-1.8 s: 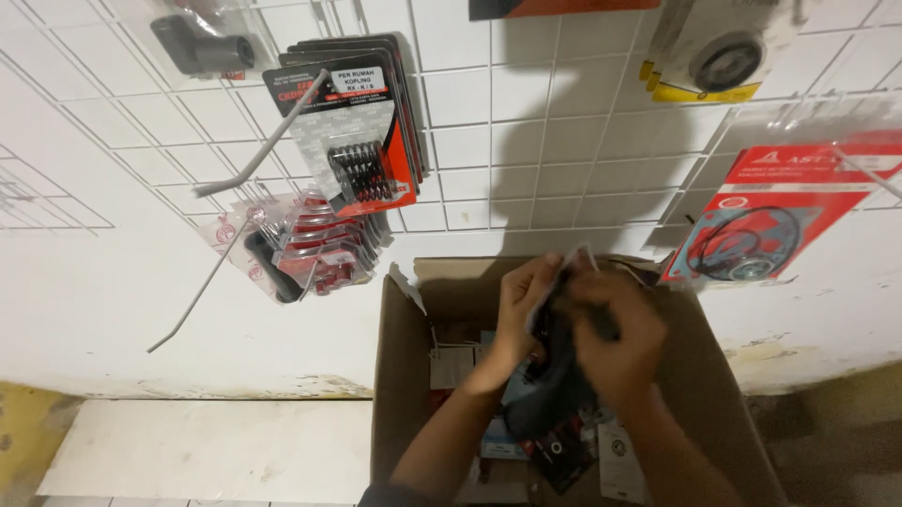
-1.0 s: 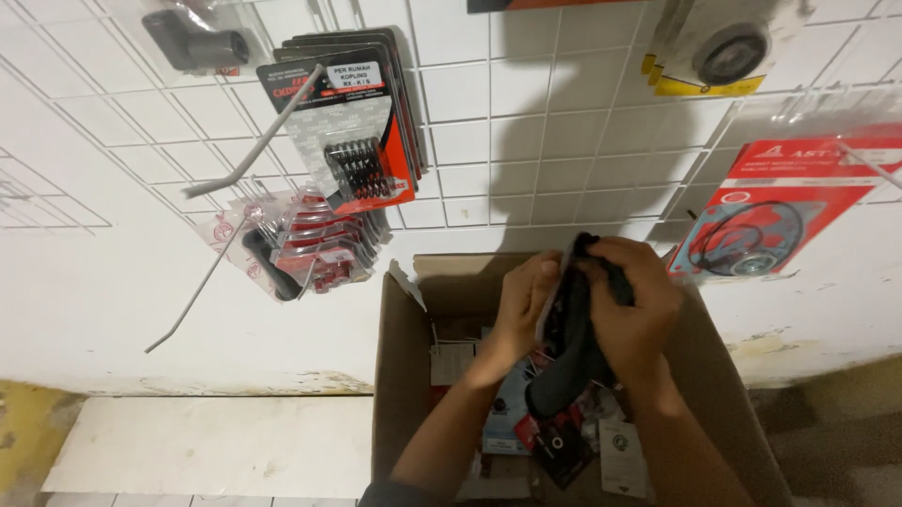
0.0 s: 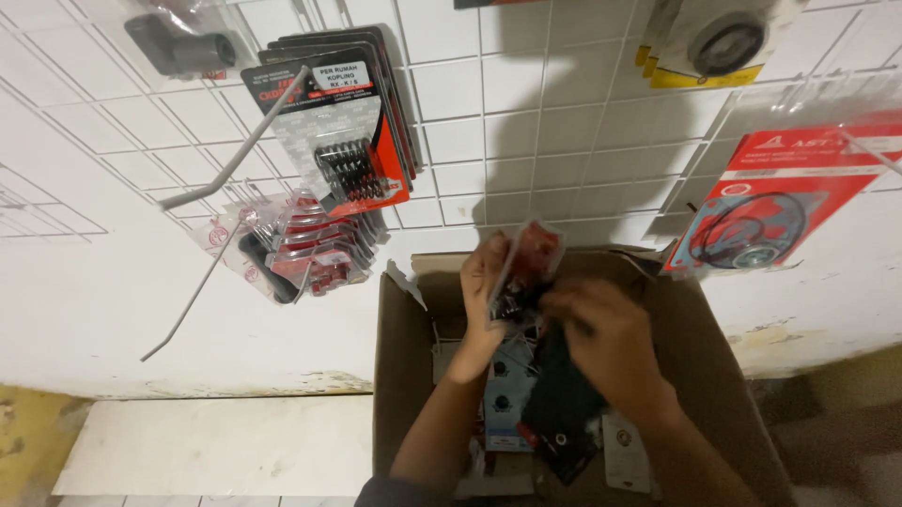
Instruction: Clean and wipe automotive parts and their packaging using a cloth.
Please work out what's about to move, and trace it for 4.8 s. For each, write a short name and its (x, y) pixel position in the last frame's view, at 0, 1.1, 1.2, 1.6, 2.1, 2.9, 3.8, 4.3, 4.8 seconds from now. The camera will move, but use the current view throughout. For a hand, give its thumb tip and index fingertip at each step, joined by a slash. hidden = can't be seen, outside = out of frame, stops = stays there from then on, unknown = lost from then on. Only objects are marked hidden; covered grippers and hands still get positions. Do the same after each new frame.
dark grey cloth with yellow patch: (561, 387) (544, 412) (570, 409) (537, 369) (528, 397) (577, 344) (575, 367) (573, 369) (564, 396)
red and clear packet of rollers: (524, 273) (553, 285) (534, 280) (560, 279) (562, 278) (557, 298) (533, 272) stops
left hand: (498, 243)/(511, 270) (519, 260)/(542, 273) (497, 252)/(517, 281) (531, 249)/(553, 282) (524, 242)/(559, 283) (548, 251)/(566, 293) (502, 232)/(531, 265) (517, 251)/(518, 281) (504, 247)/(533, 255)
right hand: (566, 322)/(548, 305) (535, 357)/(525, 343) (554, 355)/(540, 339) (544, 329)/(522, 326) (541, 322)/(521, 313) (587, 261)/(588, 255) (574, 307)/(553, 296) (574, 332)/(557, 307) (555, 327)/(537, 322)

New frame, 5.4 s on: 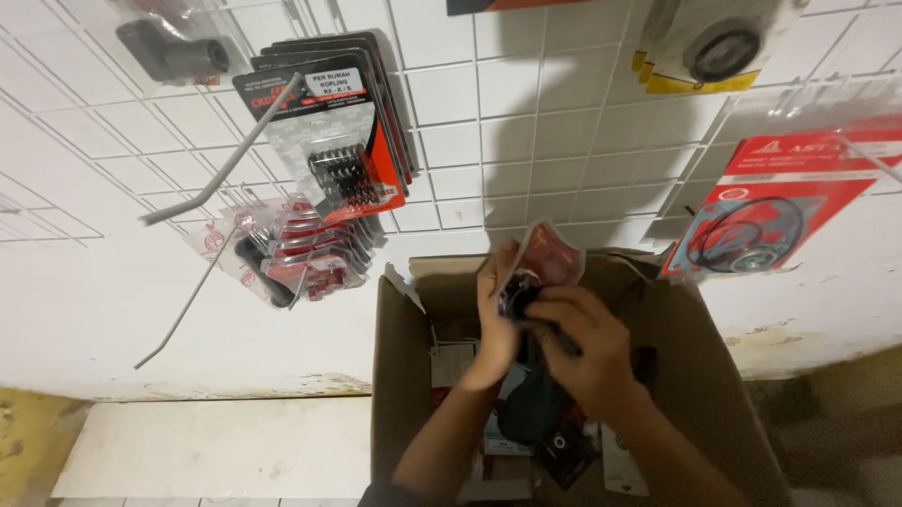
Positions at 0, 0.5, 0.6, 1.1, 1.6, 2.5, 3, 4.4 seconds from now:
dark grey cloth with yellow patch: (536, 394) (542, 393) (557, 391) (632, 367) (558, 311) (554, 303) (580, 346) (562, 303)
red and clear packet of rollers: (540, 270) (555, 273) (554, 267) (517, 258) (534, 244) (543, 260) (559, 281) (556, 260)
left hand: (502, 248)/(531, 272) (542, 244)/(539, 285) (522, 250)/(552, 266) (459, 229)/(509, 207) (515, 261)/(542, 235) (495, 222)/(529, 226) (524, 254)/(575, 248) (512, 256)/(561, 244)
right hand: (536, 314)/(527, 308) (528, 318)/(568, 282) (553, 311)/(588, 274) (660, 277)/(638, 246) (524, 362)/(532, 299) (544, 329)/(546, 298) (595, 282)/(596, 255) (544, 356)/(543, 341)

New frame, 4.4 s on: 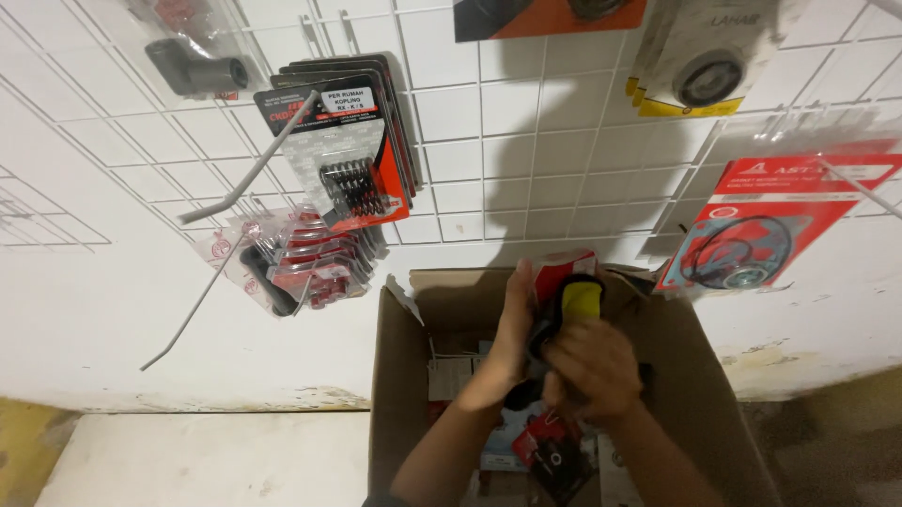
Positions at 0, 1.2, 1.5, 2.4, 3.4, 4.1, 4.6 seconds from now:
dark grey cloth with yellow patch: (567, 317) (568, 314) (575, 318) (561, 376) (589, 362) (528, 435) (528, 435)
red and clear packet of rollers: (561, 275) (554, 278) (537, 287) (554, 263) (583, 293) (516, 278) (382, 336)
left hand: (518, 270)/(566, 260) (508, 267)/(565, 259) (492, 243)/(544, 253) (529, 248)/(554, 234) (566, 286)/(591, 253) (495, 245)/(513, 233) (336, 318)/(358, 309)
right hand: (549, 369)/(548, 354) (544, 373)/(556, 358) (541, 374)/(546, 353) (563, 323)/(567, 301) (625, 308)/(627, 283) (587, 256)/(549, 243) (424, 307)/(425, 301)

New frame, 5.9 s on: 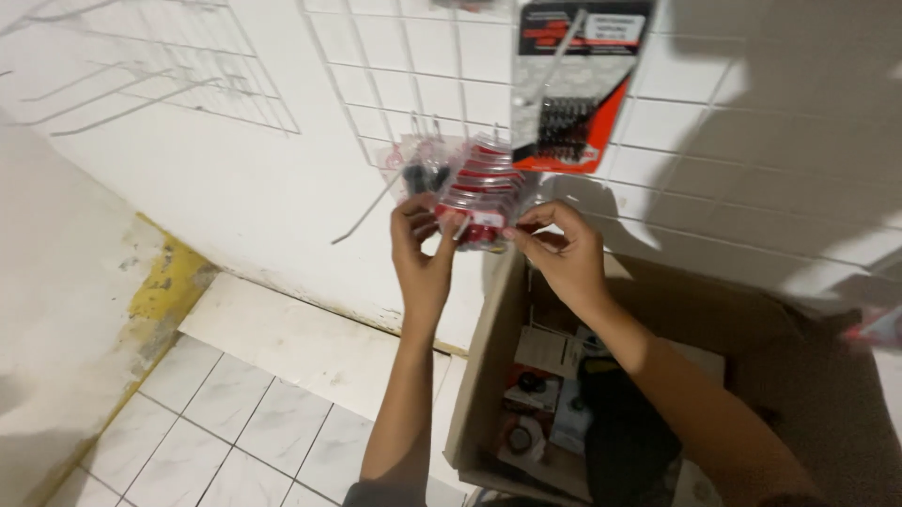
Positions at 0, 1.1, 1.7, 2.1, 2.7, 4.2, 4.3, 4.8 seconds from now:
dark grey cloth with yellow patch: (623, 430) (676, 389) (710, 399) (845, 338) (865, 273) (841, 316) (803, 302) (834, 319)
red and clear packet of rollers: (474, 225) (498, 225) stops
white and yellow bearing packet: (696, 486) (696, 486) (738, 473) (774, 463) (792, 235) (740, 297) (772, 273) (752, 297)
left hand: (466, 214)/(430, 200) (730, 501)/(740, 506) (709, 477)/(691, 474) (807, 465)/(790, 463) (764, 231)/(789, 234) (702, 252)/(733, 235) (738, 254)/(812, 260) (718, 249)/(797, 243)
right hand: (508, 234)/(523, 222) (665, 365)/(661, 333) (684, 374)/(680, 349) (864, 332)/(796, 269) (746, 307)/(774, 284) (821, 317)/(829, 279) (745, 335)/(732, 305) (830, 318)/(831, 279)

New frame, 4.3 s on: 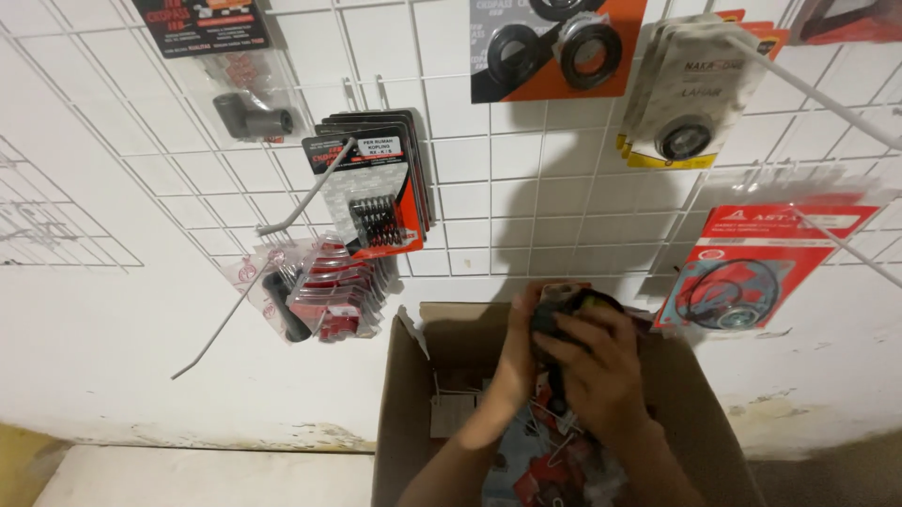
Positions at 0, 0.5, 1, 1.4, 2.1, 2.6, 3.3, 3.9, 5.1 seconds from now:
dark grey cloth with yellow patch: (567, 324) (592, 330) (589, 331) (584, 325) (591, 337) (575, 318) (586, 319) (573, 355) (598, 330)
white and yellow bearing packet: (555, 303) (549, 326) (557, 334) (559, 333) (562, 336) (545, 310) (542, 308) (510, 299) (568, 338)
left hand: (521, 297)/(573, 286) (504, 298)/(562, 275) (532, 300)/(578, 290) (531, 308)/(557, 282) (549, 321)/(582, 299) (502, 290)/(575, 286) (528, 294)/(560, 285) (475, 268)/(512, 245) (540, 302)/(555, 297)
right hand: (560, 358)/(540, 337) (608, 324)/(594, 295) (598, 335)/(588, 299) (581, 334)/(568, 312) (594, 339)/(584, 309) (561, 366)/(538, 345) (562, 366)/(542, 341) (564, 369)/(538, 341) (602, 326)/(587, 297)

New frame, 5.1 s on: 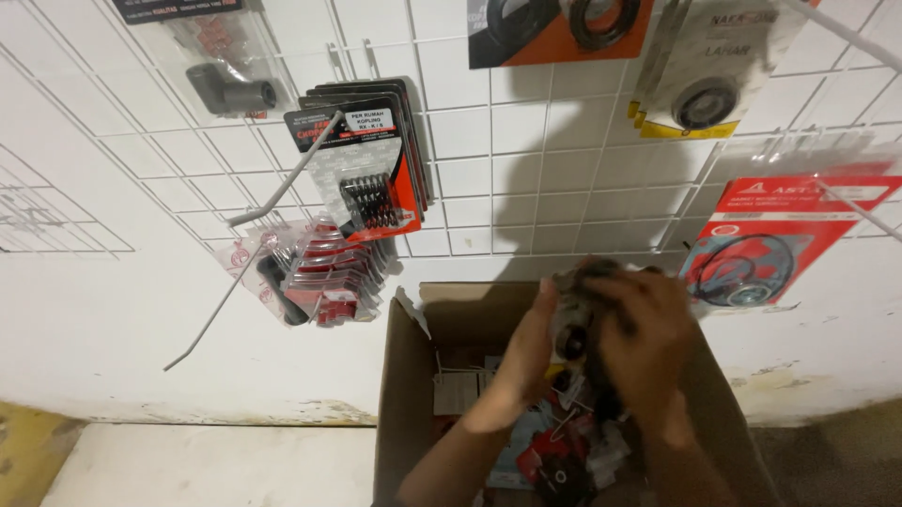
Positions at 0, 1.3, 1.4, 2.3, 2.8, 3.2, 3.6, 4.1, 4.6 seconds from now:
dark grey cloth with yellow patch: (603, 317) (604, 340) (585, 345) (611, 329) (599, 323) (599, 328) (586, 319) (604, 380) (589, 337)
white and yellow bearing packet: (571, 324) (567, 327) (570, 332) (582, 334) (580, 332) (564, 322) (561, 318) (562, 315) (561, 286)
left hand: (542, 287)/(557, 280) (551, 294)/(587, 275) (558, 296)/(597, 279) (556, 305)/(581, 304) (543, 301)/(593, 286) (543, 282)/(588, 271) (530, 279)/(565, 270) (522, 278)/(561, 260) (536, 292)/(555, 250)
right hand: (607, 312)/(592, 282) (603, 308)/(592, 291) (585, 326)/(567, 308) (615, 314)/(596, 294) (610, 306)/(587, 292) (604, 324)/(576, 305) (584, 339)/(567, 313) (567, 350)/(593, 289) (598, 314)/(600, 278)

